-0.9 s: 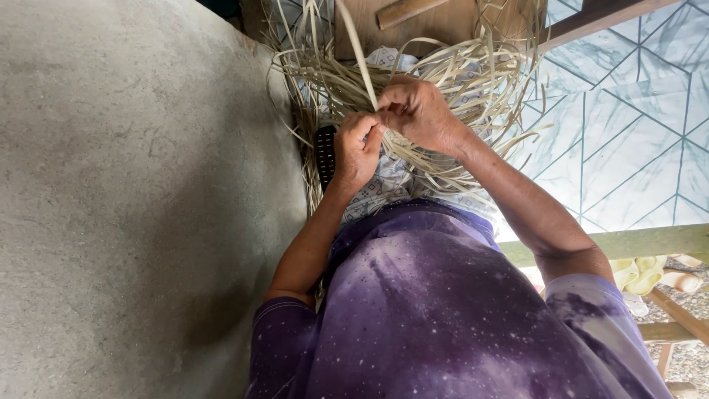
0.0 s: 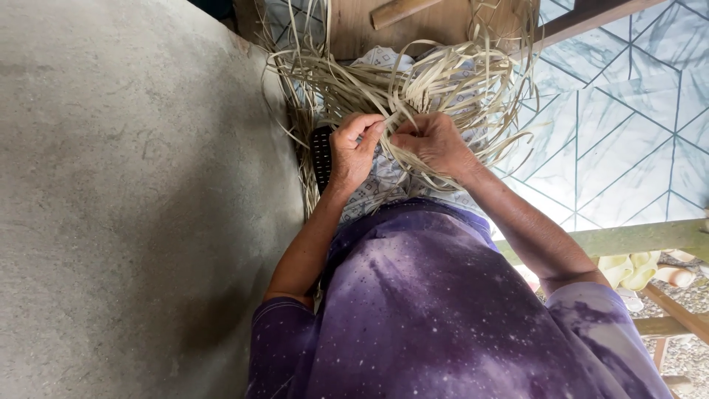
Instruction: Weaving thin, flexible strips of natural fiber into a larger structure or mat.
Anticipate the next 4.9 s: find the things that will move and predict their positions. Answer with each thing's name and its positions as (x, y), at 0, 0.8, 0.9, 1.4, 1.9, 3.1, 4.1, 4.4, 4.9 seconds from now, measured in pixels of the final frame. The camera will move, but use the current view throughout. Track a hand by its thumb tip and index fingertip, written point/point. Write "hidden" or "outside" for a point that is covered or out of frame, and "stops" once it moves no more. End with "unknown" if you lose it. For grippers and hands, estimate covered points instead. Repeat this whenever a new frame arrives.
left hand: (383, 122)/(384, 118) (385, 127)/(380, 126) (385, 127)/(380, 125) (379, 120)/(380, 126) (389, 129)/(389, 127) (392, 125)/(388, 129) (390, 122)/(382, 122) (380, 116)/(378, 123) (341, 90)/(349, 108)
right hand: (392, 144)/(393, 143) (395, 114)/(380, 95) (393, 118)/(382, 105) (383, 147)/(384, 140) (400, 141)/(401, 151) (398, 121)/(393, 116) (404, 187)/(397, 179) (407, 168)/(411, 172) (405, 167)/(410, 173)

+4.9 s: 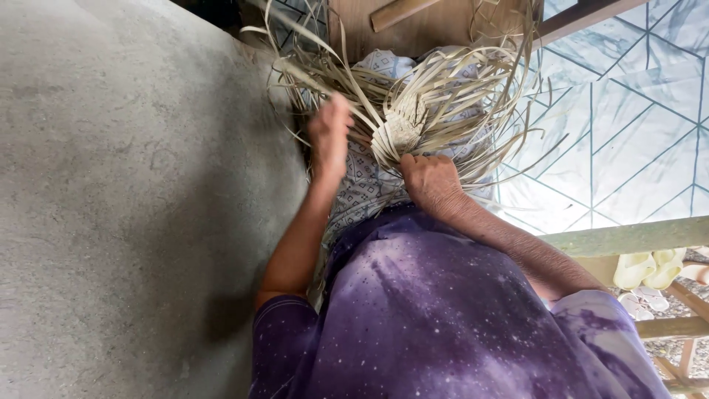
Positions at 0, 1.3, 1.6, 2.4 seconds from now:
left hand: (340, 96)/(349, 113) (391, 115)/(384, 130) (373, 120)/(375, 127) (372, 137)/(366, 134)
right hand: (408, 170)/(413, 175) (334, 207)/(332, 204) (383, 147)/(402, 154) (384, 153)/(397, 160)

